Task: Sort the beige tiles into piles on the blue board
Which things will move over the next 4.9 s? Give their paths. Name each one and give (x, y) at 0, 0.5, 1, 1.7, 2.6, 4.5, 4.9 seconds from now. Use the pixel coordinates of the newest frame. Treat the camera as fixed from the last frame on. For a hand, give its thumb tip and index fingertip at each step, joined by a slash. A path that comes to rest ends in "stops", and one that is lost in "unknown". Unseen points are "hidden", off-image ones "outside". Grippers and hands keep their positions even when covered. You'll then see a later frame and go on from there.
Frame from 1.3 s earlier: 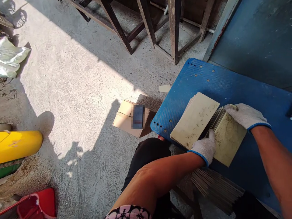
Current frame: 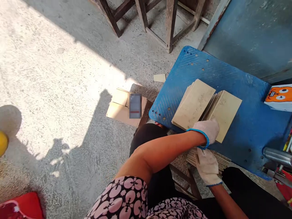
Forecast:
beige tile: hidden hidden hidden (213, 153) (229, 116) (229, 114) (229, 114)
left hand: (210, 135)/(212, 126) (211, 136)/(212, 131) (211, 137)/(211, 134) (233, 149)/(220, 145) (227, 115)/(217, 109) (222, 125)/(215, 113) (222, 125)/(216, 113)
right hand: (197, 153)/(198, 148) (197, 153)/(197, 151) (196, 155)/(193, 156) (249, 150)/(249, 145) (238, 116)/(234, 114) (241, 123)/(232, 124) (211, 151)/(210, 148)

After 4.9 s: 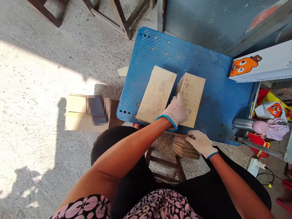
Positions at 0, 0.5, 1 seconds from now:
left hand: (189, 112)/(182, 100) (188, 107)/(183, 95) (184, 103)/(184, 100)
right hand: (188, 138)/(187, 135) (176, 136)/(178, 137) (194, 128)/(195, 132)

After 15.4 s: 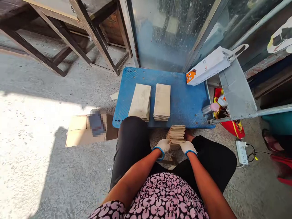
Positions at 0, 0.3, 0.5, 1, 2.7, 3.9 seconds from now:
beige tile: hidden hidden hidden hidden (174, 152) (176, 118)
left hand: (170, 147)/(172, 145) (172, 151)/(173, 149) (174, 153)/(173, 149) (173, 156)/(173, 150) (168, 152)/(168, 147) (174, 120)/(176, 121)

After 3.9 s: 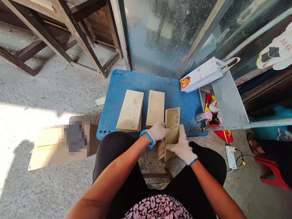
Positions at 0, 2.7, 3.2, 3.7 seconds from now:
beige tile: (172, 131) (171, 114) stops
left hand: (170, 133)/(172, 134) (188, 173)/(197, 172) (183, 148)/(180, 144) (177, 157)/(177, 155)

